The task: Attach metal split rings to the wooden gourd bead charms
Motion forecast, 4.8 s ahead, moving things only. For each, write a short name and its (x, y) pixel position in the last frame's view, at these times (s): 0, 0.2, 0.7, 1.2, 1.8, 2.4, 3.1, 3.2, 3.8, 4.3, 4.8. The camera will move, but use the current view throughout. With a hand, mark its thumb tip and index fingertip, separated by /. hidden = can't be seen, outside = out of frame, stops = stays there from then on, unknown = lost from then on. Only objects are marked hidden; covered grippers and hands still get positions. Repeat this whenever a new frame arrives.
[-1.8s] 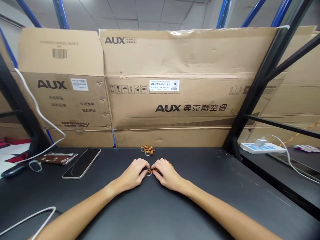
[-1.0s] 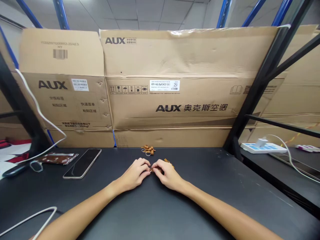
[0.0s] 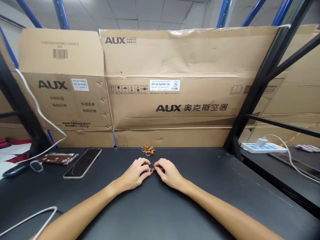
wooden gourd bead charm: (154, 169) (154, 170) (154, 171) (155, 171) (158, 165) (159, 163) hidden hidden hidden hidden hidden
wooden gourd bead charm: (151, 152) (151, 152) (151, 152) (151, 152) (151, 152) (151, 152) (156, 170) stops
metal split ring: (150, 171) (149, 171) (149, 171) (146, 169) (143, 166) (139, 163) (135, 159) stops
metal split ring: (148, 154) (148, 154) (148, 154) (148, 154) (148, 154) (149, 154) (151, 171) (151, 170) (153, 174) (154, 177) (150, 171)
left hand: (150, 172)/(150, 175) (151, 175)/(148, 176) (151, 175)/(148, 176) (150, 173)/(149, 176) (146, 169)/(147, 168) (147, 163)/(149, 157) (150, 174)/(153, 168) (150, 174)/(152, 170) (150, 174)/(150, 176) (153, 181)/(155, 180) (150, 172)/(149, 175)
right hand: (157, 167)/(154, 169) (155, 168)/(153, 170) (154, 171)/(152, 172) (154, 172)/(152, 172) (159, 164)/(158, 164) (161, 163)/(158, 163) (156, 170)/(154, 170) (157, 169)/(156, 171) (158, 168)/(156, 172) stops

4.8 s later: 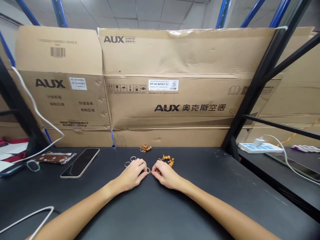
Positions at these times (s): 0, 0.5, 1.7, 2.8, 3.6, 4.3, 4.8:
wooden gourd bead charm: (153, 171) (152, 170) (152, 171) (162, 163) hidden hidden hidden
wooden gourd bead charm: hidden hidden hidden hidden (150, 148) (148, 167) (150, 167)
wooden gourd bead charm: (146, 147) (146, 147) (146, 147) (146, 147) (149, 146) (149, 159) (149, 160)
metal split ring: (147, 171) (148, 171) hidden (137, 165) (133, 163) (129, 161) (129, 161)
left hand: (148, 172)/(147, 175) (148, 171)/(148, 174) (148, 175)/(148, 175) (141, 165)/(142, 160) (150, 153)/(149, 146) (149, 170)/(151, 165) (147, 170)/(147, 167)
right hand: (154, 172)/(154, 174) (155, 168)/(154, 172) (154, 170)/(153, 173) (160, 162)/(159, 158) (161, 161)/(157, 160) (152, 170)/(150, 166) (154, 167)/(152, 169)

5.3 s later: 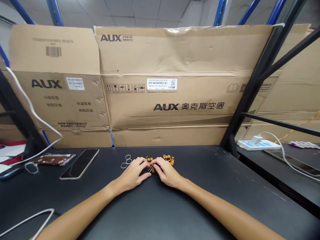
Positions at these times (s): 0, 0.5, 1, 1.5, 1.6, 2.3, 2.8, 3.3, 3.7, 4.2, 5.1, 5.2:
wooden gourd bead charm: (152, 169) (152, 166) (152, 170) (150, 172) (150, 172) (150, 173) (150, 172) (150, 172) (149, 173) (158, 161) hidden hidden
wooden gourd bead charm: (149, 159) (149, 159) (149, 159) (149, 159) (149, 159) (149, 159) (149, 159) (149, 159) (149, 159) (149, 159) (151, 167) (151, 168)
metal split ring: (149, 169) (149, 165) (148, 168) (148, 169) (149, 169) (148, 170) (148, 169) (147, 169) (145, 165) (136, 163) hidden hidden
left hand: (150, 173)/(151, 170) (148, 164)/(148, 168) (147, 165)/(150, 165) (148, 169)/(150, 172) (148, 168)/(149, 171) (146, 166)/(147, 169) (146, 166)/(146, 170) (146, 166)/(145, 169) (146, 163)/(143, 170) (139, 163)/(139, 165) (147, 169)/(149, 170) (147, 169)/(148, 171)
right hand: (155, 165)/(151, 166) (156, 165)/(155, 166) (153, 171)/(152, 172) (152, 171)/(151, 173) (152, 171)/(150, 173) (151, 173)/(149, 175) (151, 172)/(149, 174) (151, 173)/(149, 175) (150, 173)/(149, 175) (158, 161)/(157, 159) (153, 169)/(150, 164) (151, 171)/(151, 166)

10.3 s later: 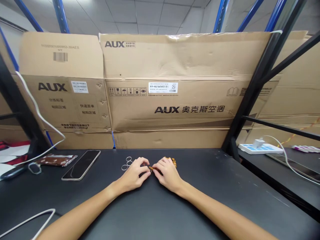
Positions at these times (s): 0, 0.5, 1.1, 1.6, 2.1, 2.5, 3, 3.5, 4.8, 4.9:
wooden gourd bead charm: (154, 169) (161, 165) hidden hidden hidden hidden hidden hidden hidden hidden
metal split ring: (149, 169) (136, 169) hidden hidden hidden (122, 167) stops
left hand: (149, 172)/(150, 176) (144, 167)/(140, 162) (138, 164)/(141, 158) (132, 164)/(134, 157) (131, 162)/(132, 156) (145, 180)/(146, 164) (146, 181)/(147, 165) (148, 190)/(148, 167) (147, 183)/(148, 165) (147, 183)/(147, 165)
right hand: (154, 169)/(153, 169) (160, 165)/(159, 160) (163, 163)/(159, 161) (165, 162)/(161, 159) (167, 161)/(164, 158) (153, 177)/(150, 163) (150, 180)/(149, 164) unknown

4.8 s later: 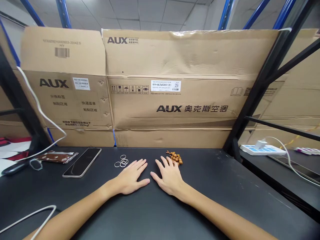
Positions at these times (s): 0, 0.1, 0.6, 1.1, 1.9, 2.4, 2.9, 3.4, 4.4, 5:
wooden gourd bead charm: (172, 162) (171, 162) (157, 165) (158, 165) (155, 170) (153, 171) stops
metal split ring: (123, 165) (123, 165) (134, 168) (145, 171) (146, 171) (147, 171) (147, 171) (147, 172) (146, 177) (148, 174)
left hand: (148, 181)/(149, 164) (148, 182)/(148, 164) (149, 179)/(147, 167) (148, 179)/(150, 170) (144, 172)/(146, 170) (146, 171)/(147, 169) (146, 172)/(148, 170) (146, 174)/(148, 169) (147, 179)/(147, 176) (148, 173)/(147, 179)
right hand: (152, 173)/(155, 160) (153, 173)/(153, 162) (158, 171)/(152, 165) (157, 168)/(157, 163) (157, 171)/(153, 171) (154, 172)/(152, 171) stops

